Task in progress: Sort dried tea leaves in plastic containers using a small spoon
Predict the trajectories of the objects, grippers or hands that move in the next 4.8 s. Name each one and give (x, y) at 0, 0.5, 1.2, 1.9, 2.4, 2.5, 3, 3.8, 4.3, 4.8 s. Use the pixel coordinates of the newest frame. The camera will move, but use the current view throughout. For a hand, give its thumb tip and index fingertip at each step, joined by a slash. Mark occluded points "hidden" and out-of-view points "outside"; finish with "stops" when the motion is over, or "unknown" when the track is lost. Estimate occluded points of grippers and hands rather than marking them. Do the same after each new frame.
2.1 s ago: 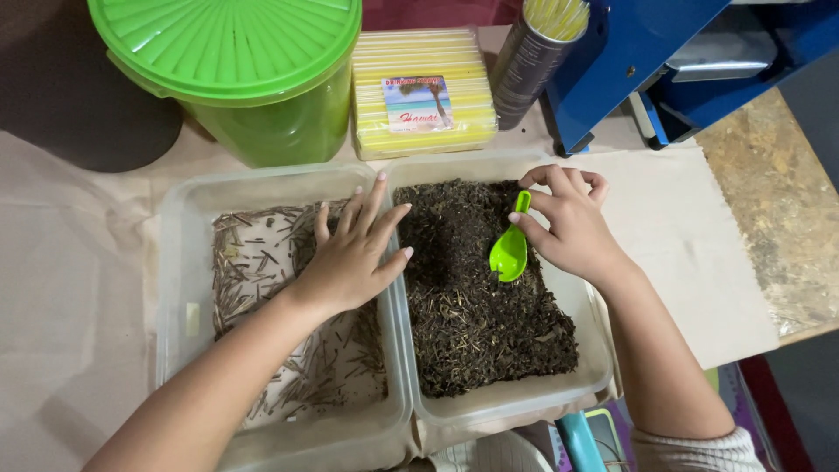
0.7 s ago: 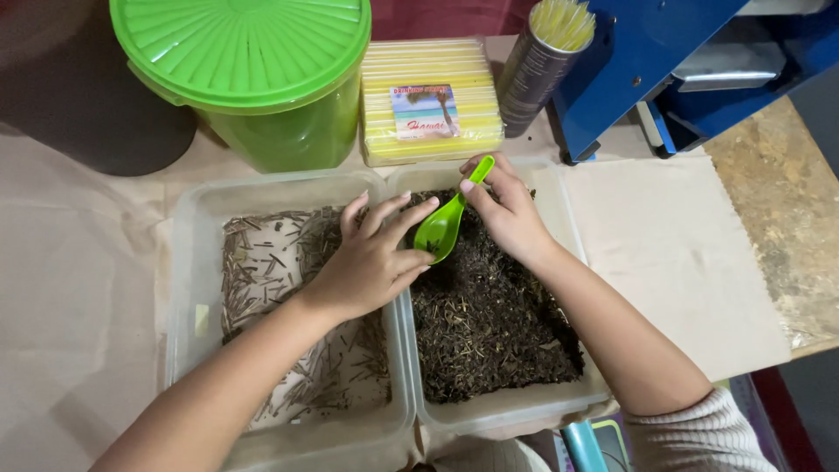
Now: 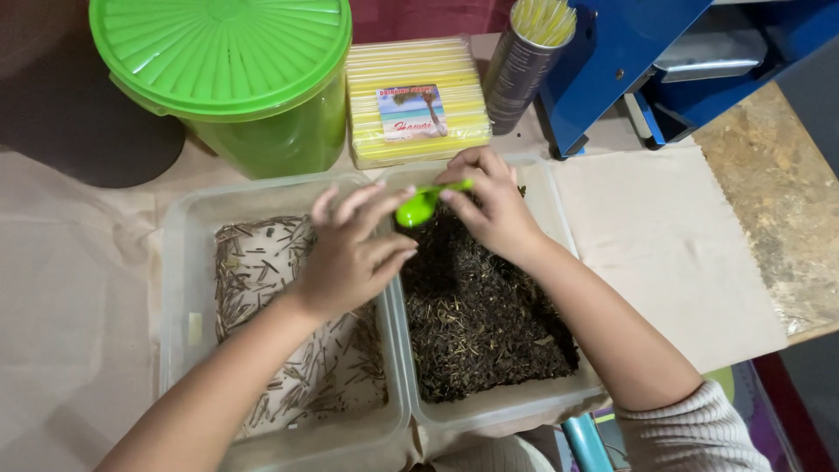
small green plastic spoon: (423, 202) (419, 204) (422, 208) (425, 209) (427, 212) (423, 216) (427, 216) (421, 217) (421, 215) (424, 223)
left hand: (413, 248)/(405, 243) (351, 217)/(353, 213) (399, 238)/(374, 193) (400, 229)/(377, 196) (393, 234)/(378, 197) (394, 235)/(379, 198) (394, 235)/(383, 200) (394, 240)/(387, 203) (386, 223)/(384, 208) (386, 230)/(387, 213)
right hand: (443, 192)/(438, 187) (432, 205)/(431, 196) (440, 204)/(437, 196) (441, 204)/(442, 197) (442, 206)/(443, 203) (440, 209)/(441, 205) (440, 203)/(452, 200) (439, 210)/(444, 202) (437, 209)/(446, 202) (435, 207)/(439, 204)

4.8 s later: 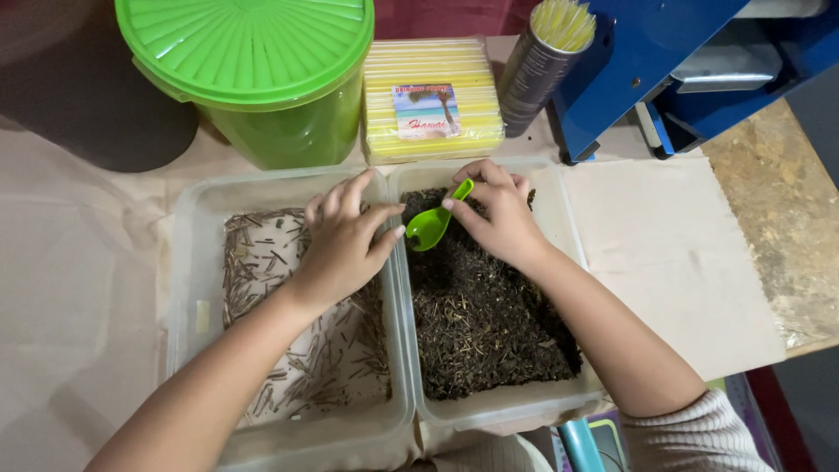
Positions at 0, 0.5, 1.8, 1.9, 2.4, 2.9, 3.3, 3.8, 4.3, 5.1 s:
small green plastic spoon: (435, 220) (438, 228) (436, 195) (434, 197) (436, 235) (479, 280) (491, 255) (458, 316) (491, 209) (511, 225)
left hand: (398, 226)/(399, 209) (401, 227)/(401, 207) (382, 216)/(370, 229) (370, 225)/(361, 229) (411, 243)/(405, 220) (407, 240)/(412, 209) (408, 241)/(408, 219) (408, 241)/(408, 218) (407, 242)/(406, 220) (409, 243)/(413, 209)
right hand: (446, 205)/(451, 202) (451, 196)/(451, 202) (450, 200)/(450, 187) (452, 201)/(454, 187) (454, 245)/(449, 236) (502, 290)/(492, 285) (508, 265)/(512, 246) (479, 320)/(469, 315) (506, 228)/(502, 215) (535, 245)/(524, 224)

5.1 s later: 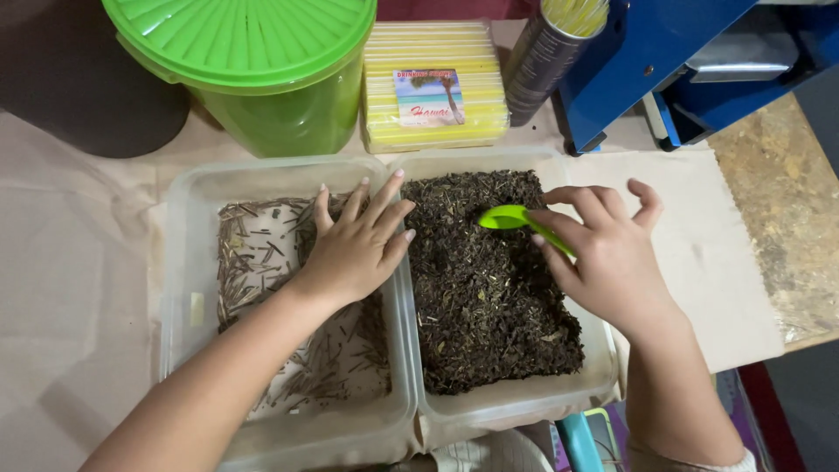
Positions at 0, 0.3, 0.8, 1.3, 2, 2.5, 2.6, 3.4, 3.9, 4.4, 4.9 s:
small green plastic spoon: (516, 218) (472, 271) (451, 298) (452, 304) (452, 305) (462, 269) (467, 260) (476, 248) stops
left hand: (412, 234)/(416, 199) (412, 236)/(415, 198) (410, 235)/(414, 200) (410, 236)/(414, 200) (409, 236)/(409, 211) (423, 244)/(407, 243) (430, 254)/(408, 252) (420, 250)/(418, 254) (398, 230)/(392, 232) (372, 223)/(367, 226) (434, 252)/(422, 236)
right hand: (540, 239)/(530, 217) (495, 292)/(474, 290) (476, 302)/(484, 298) (473, 304)/(483, 299) (474, 296)/(482, 297) (492, 254)/(495, 257) (496, 248)/(501, 251) (508, 235)/(510, 240) stops

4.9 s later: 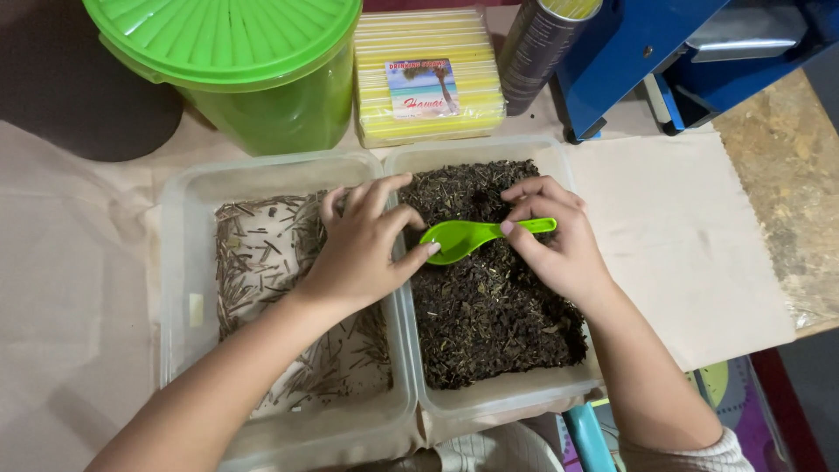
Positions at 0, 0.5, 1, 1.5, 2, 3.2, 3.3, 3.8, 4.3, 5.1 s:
small green plastic spoon: (472, 236) (473, 233) (475, 197) (524, 161) (510, 223) (436, 233) (436, 230) (447, 234) (456, 225) (458, 225)
left hand: (428, 245)/(416, 229) (415, 244)/(405, 253) (393, 216)/(375, 182) (414, 241)/(400, 209) (414, 238)/(400, 210) (417, 241)/(401, 216) (413, 241)/(401, 211) (411, 240)/(401, 210) (428, 266)/(423, 251) (432, 250)/(426, 248)
right hand: (505, 224)/(506, 228) (507, 225)/(508, 229) (499, 220)/(496, 201) (545, 183)/(547, 167) (536, 235)/(534, 225) (454, 231)/(457, 221) (456, 233)/(460, 226) (469, 219)/(472, 217) (482, 193)/(484, 204) (488, 189)/(489, 200)

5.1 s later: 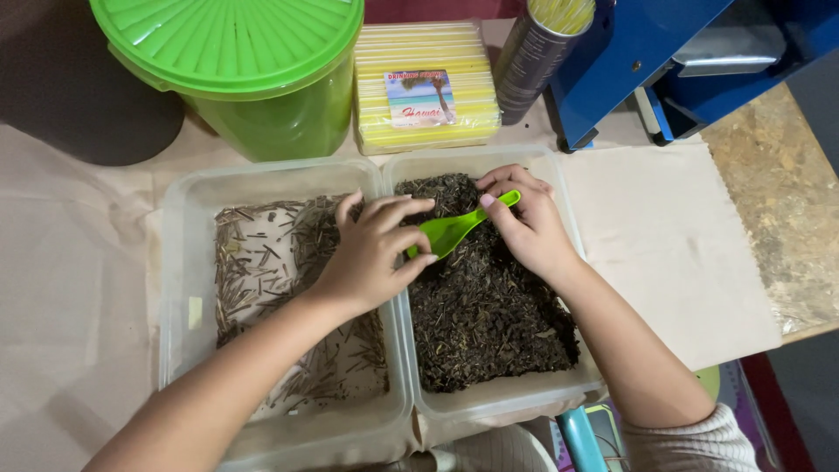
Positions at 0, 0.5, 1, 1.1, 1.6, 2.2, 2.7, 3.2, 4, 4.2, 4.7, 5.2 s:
small green plastic spoon: (455, 231) (444, 188) (464, 176) (460, 180) (490, 215) (504, 224) (508, 238) (488, 252) (476, 238) (478, 218) (494, 189) (534, 215)
left hand: (429, 255)/(423, 253) (365, 210)/(367, 210) (406, 237)/(400, 204) (407, 237)/(404, 202) (403, 237)/(405, 198) (401, 237)/(406, 199) (409, 238)/(417, 205) (441, 286)/(445, 274) (440, 264)/(421, 264) (427, 248)/(413, 250) (372, 209)/(370, 195) (411, 239)/(398, 216)
right hand: (484, 196)/(485, 207) (464, 214)/(464, 195) (479, 195)/(484, 181) (473, 202)/(477, 185) (513, 234)/(512, 211) (526, 225)/(530, 218) (537, 211)/(540, 220) (522, 219)/(517, 230) (508, 214)/(505, 221) (497, 218)/(505, 210) (511, 209)/(519, 193) (547, 232)/(556, 225)

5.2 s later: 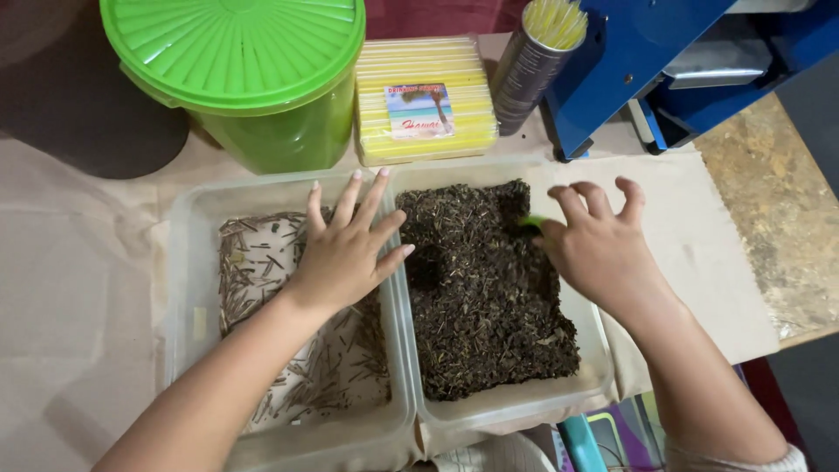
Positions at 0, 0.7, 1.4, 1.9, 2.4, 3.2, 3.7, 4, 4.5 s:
small green plastic spoon: (532, 223) (494, 235) (480, 317) (518, 268) (493, 202) (463, 202) (449, 225) (453, 221) (491, 193)
left hand: (412, 247)/(399, 225) (408, 244)/(399, 222) (406, 245)/(399, 220) (406, 244)/(400, 220) (405, 245)/(399, 219) (406, 245)/(399, 216) (416, 241)/(398, 233) (406, 230)/(396, 235) (345, 222)/(349, 210)
right hand: (545, 240)/(554, 233) (503, 238)/(501, 228) (501, 306)/(500, 303) (530, 259)/(543, 256) (501, 202)/(512, 194) (488, 173)/(503, 192) (479, 193)/(490, 212) (484, 196)/(493, 208) (526, 161)/(528, 174)

